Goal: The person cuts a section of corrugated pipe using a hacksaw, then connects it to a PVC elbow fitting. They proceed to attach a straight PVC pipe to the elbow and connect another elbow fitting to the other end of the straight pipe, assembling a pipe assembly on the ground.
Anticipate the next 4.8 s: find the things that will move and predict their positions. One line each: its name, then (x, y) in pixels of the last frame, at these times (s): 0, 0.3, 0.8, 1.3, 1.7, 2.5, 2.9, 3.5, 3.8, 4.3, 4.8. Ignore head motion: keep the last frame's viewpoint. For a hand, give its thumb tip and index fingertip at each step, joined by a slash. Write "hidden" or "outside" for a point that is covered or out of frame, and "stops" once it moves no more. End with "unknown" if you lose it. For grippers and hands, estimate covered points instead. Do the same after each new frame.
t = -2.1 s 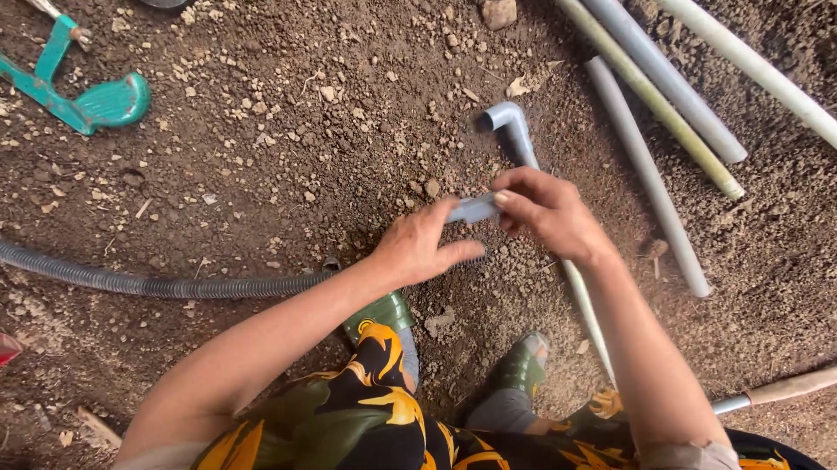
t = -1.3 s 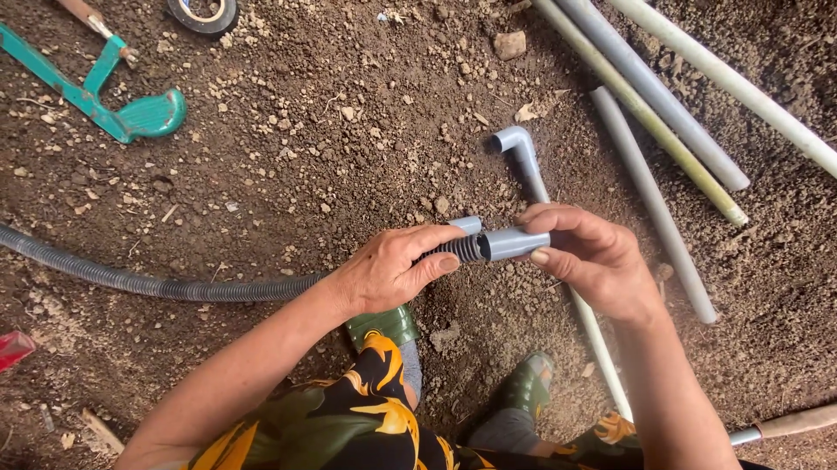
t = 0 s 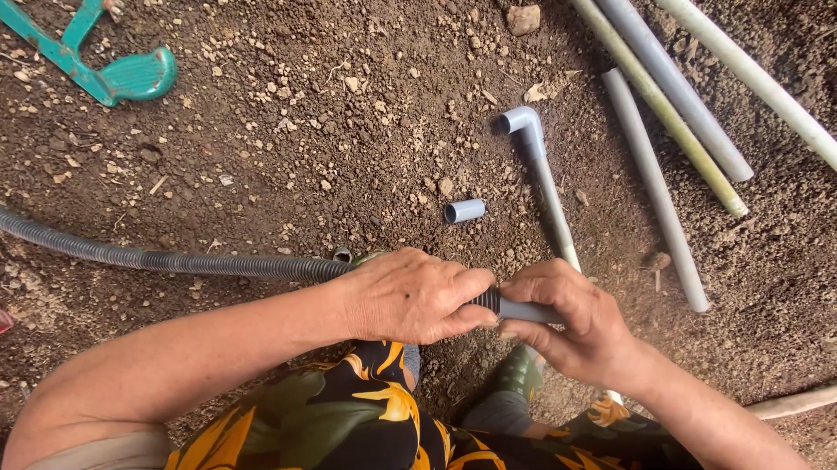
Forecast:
dark gray corrugated hose: (209, 264) (218, 251) (215, 282) (207, 294) (209, 294) (214, 294) (212, 302) (214, 306) (211, 301) (214, 302) (217, 283)
short gray PVC sleeve: (530, 309) (530, 296) (540, 283) (524, 296) (520, 303) (511, 320) (510, 325) (503, 317) (494, 318) (487, 330) (494, 293)
left hand: (488, 319)/(468, 296) (489, 315)/(492, 274) (485, 288)/(495, 287) (477, 299)/(484, 308) (471, 294)/(480, 311) (472, 317)/(467, 332) (471, 323)/(487, 329) (468, 314)/(477, 302) (462, 292)/(468, 306) (463, 288)/(462, 305) (467, 272)/(466, 277)
right hand: (505, 335)/(510, 299) (510, 325)/(507, 289) (535, 307)/(519, 273) (515, 323)/(505, 285) (509, 324)/(498, 291) (494, 342)/(499, 323) (490, 350)/(495, 329) (481, 337)/(493, 313) (471, 334)/(485, 312) (462, 345)/(475, 316) (478, 308)/(477, 292)

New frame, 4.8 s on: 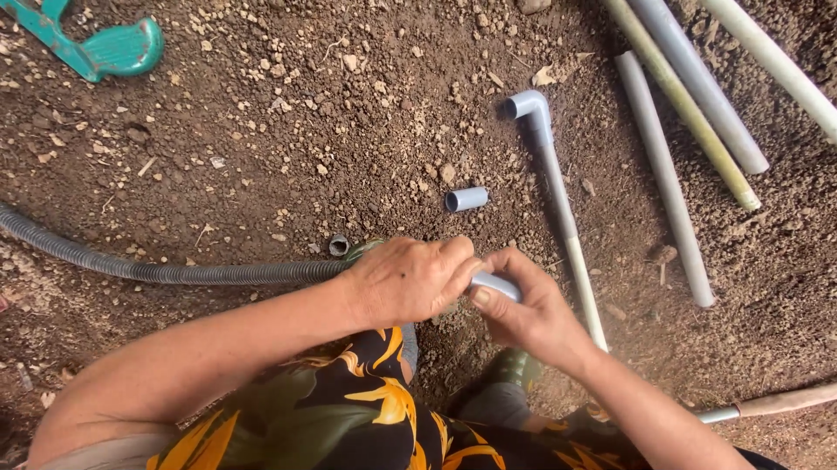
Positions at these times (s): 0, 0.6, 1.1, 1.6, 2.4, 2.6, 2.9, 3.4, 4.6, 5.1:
dark gray corrugated hose: (203, 274) (199, 280) (204, 274) (209, 269) (186, 284) (190, 286) (191, 287) (187, 288) (173, 291) (173, 286)
short gray PVC sleeve: (494, 286) (499, 274) (500, 295) (494, 308) (474, 198) (489, 195) (578, 183) (602, 156) stops
medium-length dull gray PVC pipe: (666, 179) (666, 179) (666, 179) (666, 179) (666, 179) (666, 179) (666, 179) (663, 180) (640, 103) (659, 142)
left hand: (467, 265)/(465, 270) (457, 291)/(457, 268) (456, 315)/(446, 291) (460, 332)/(438, 299) (447, 244)/(439, 218) (439, 237)/(433, 209) (436, 238)/(432, 209) (435, 237)/(429, 207) (437, 239)/(424, 208) (439, 245)/(427, 215)
right hand: (477, 303)/(477, 286) (485, 297)/(490, 262) (491, 316)/(488, 282) (487, 333)/(485, 302) (488, 184)/(478, 194) (508, 182)/(502, 194) (581, 169)/(574, 183) (668, 202)/(685, 194) (617, 122)/(632, 93) (671, 113)/(675, 126)

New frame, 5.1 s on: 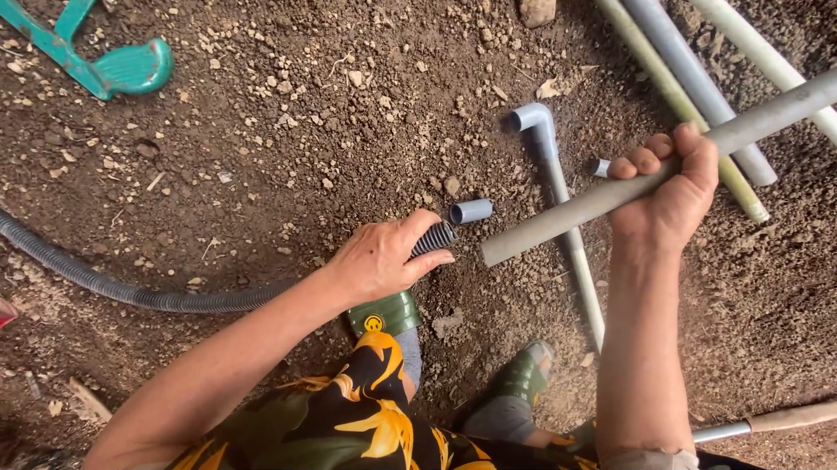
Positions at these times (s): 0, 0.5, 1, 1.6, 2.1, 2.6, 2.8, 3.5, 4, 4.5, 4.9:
dark gray corrugated hose: (183, 302) (188, 302) (198, 297) (199, 310) (190, 312) (190, 313) (179, 315) (184, 309) (199, 297) (199, 317) (205, 304)
medium-length dull gray PVC pipe: (667, 164) (677, 198) (649, 173) (638, 182) (755, 176) (675, 200) stops
long blue-gray PVC pipe: (691, 74) (691, 74) (691, 74) (691, 74) (691, 74) (694, 68) (671, 46) (782, 98) (682, 140) (643, 156) (614, 173)
left hand: (446, 260)/(433, 229) (445, 255)/(438, 226) (449, 272)/(436, 249) (447, 285)/(434, 267) (430, 253)/(414, 236) (429, 255)/(412, 236) (428, 260)/(413, 238) (443, 262)/(425, 245) (454, 279)/(444, 257) (446, 276)/(437, 258) (458, 297)/(443, 274)
right hand: (679, 132)/(683, 144) (793, 137)/(780, 165) (697, 125)/(697, 154) (682, 125)/(689, 150) (691, 192)/(709, 195) (727, 162)/(757, 128) (696, 134)/(723, 110) (644, 154)/(642, 176) (604, 159)/(597, 176) (595, 160)/(588, 175) (598, 177)/(595, 204)

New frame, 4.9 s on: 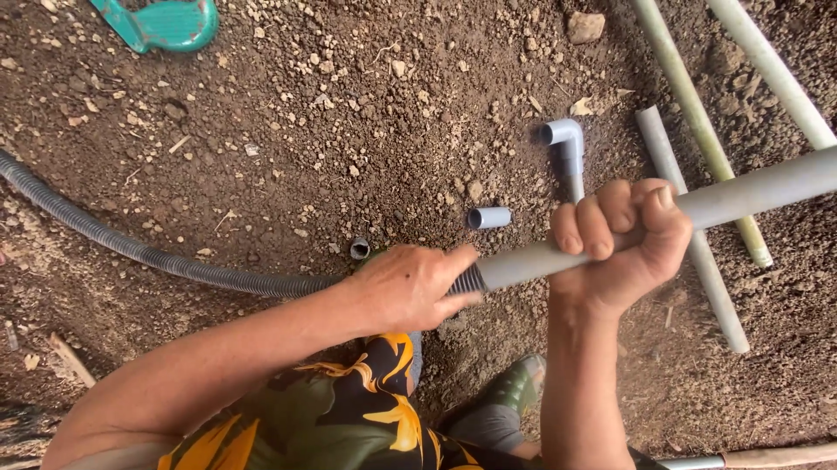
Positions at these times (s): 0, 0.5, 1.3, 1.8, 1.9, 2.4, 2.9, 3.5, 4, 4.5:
dark gray corrugated hose: (216, 275) (213, 284) (211, 302) (210, 290) (203, 289) (191, 286) (192, 260) (182, 271) (163, 282) (171, 272)
long blue-gray PVC pipe: (732, 200) (726, 257) (745, 255) (781, 265) (780, 265) (712, 247) (725, 217) (713, 265) (681, 252) (655, 241)
left hand: (473, 301)/(461, 275) (453, 290)/(456, 265) (477, 316)/(449, 301) (460, 325)/(451, 299) (444, 340)/(442, 330) (441, 286)/(436, 277) (432, 218)/(413, 204) (437, 272)/(426, 252) (444, 284)/(439, 265) (442, 250)/(419, 230)
right hand: (649, 198)/(642, 226) (641, 229)/(630, 254) (629, 225)/(621, 259) (661, 223)/(642, 252) (704, 232)/(664, 236) (753, 200)/(732, 213) (711, 172)/(708, 192) (715, 202)/(715, 232) (709, 197)/(708, 212) (762, 175)/(744, 196)

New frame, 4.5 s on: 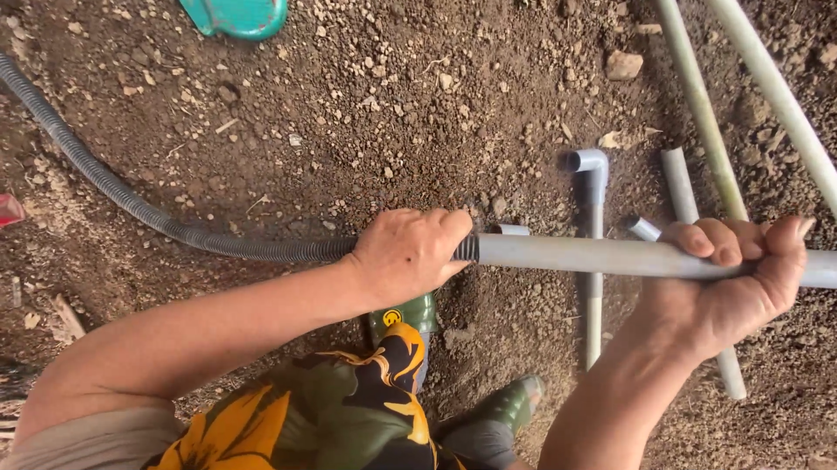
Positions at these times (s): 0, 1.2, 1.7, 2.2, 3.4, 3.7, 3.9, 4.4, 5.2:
dark gray corrugated hose: (216, 243) (159, 179) (11, 34) hidden (80, 256) (81, 261) (85, 267) (80, 283) (48, 271)
long blue-gray PVC pipe: (719, 262) hidden (542, 191) (377, 219) (327, 211) (339, 215) (342, 219) (333, 228) (335, 228)
gray PVC elbow fitting: (592, 162) (592, 162) (592, 162) (592, 162) (613, 181) (619, 184) (621, 183) (620, 185) (613, 185)
thin white pipe with gray end: (594, 300) (594, 300) (594, 300) (594, 300) (613, 223) (615, 226) (616, 226) (626, 303) (634, 334)
left hand: (471, 258)/(454, 235) (323, 192)/(331, 174) outside unknown

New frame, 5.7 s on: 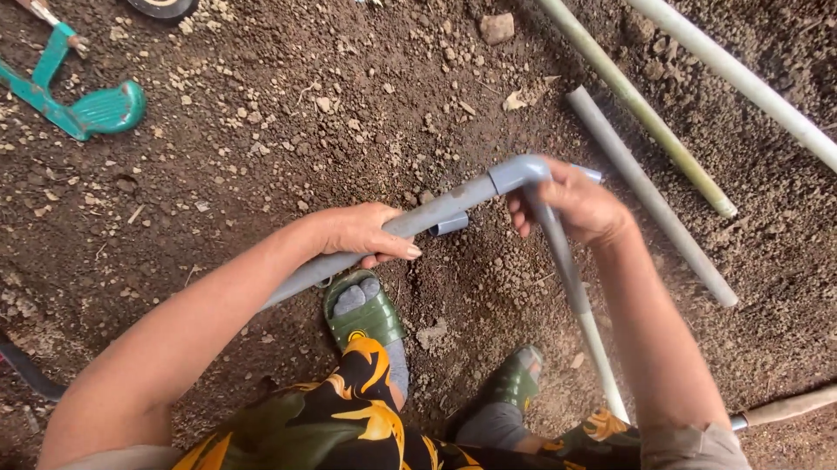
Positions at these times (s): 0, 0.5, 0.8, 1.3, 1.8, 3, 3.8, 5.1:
dark gray corrugated hose: (26, 369) (31, 362) (30, 378) (41, 369) (34, 369) (28, 389) (39, 386) (28, 387)
long blue-gray PVC pipe: (288, 285) (293, 283) (294, 283) (291, 277) (289, 284) (280, 241) (291, 253) (295, 260)
gray PVC elbow fitting: (524, 170) (534, 169) (526, 167) (527, 171) (524, 175) (491, 81) (519, 127) (517, 151)
thin white pipe with gray end: (581, 307) (584, 308) (579, 308) (576, 284) (585, 300) (566, 273) (571, 281) (526, 174)
left hand: (415, 260)/(404, 253) (417, 249)/(414, 239) (415, 232)/(409, 219) (399, 245)/(394, 228) (415, 251)/(407, 233) (384, 184)/(378, 152) (394, 215)/(402, 172) (407, 226)/(421, 184)
right hand: (532, 186)/(504, 178) (505, 178)/(511, 171) (498, 167)/(506, 167) (517, 152)/(514, 176) (521, 155)/(517, 181) (522, 200)/(525, 181) (521, 204)/(530, 186) (510, 181)/(516, 128)

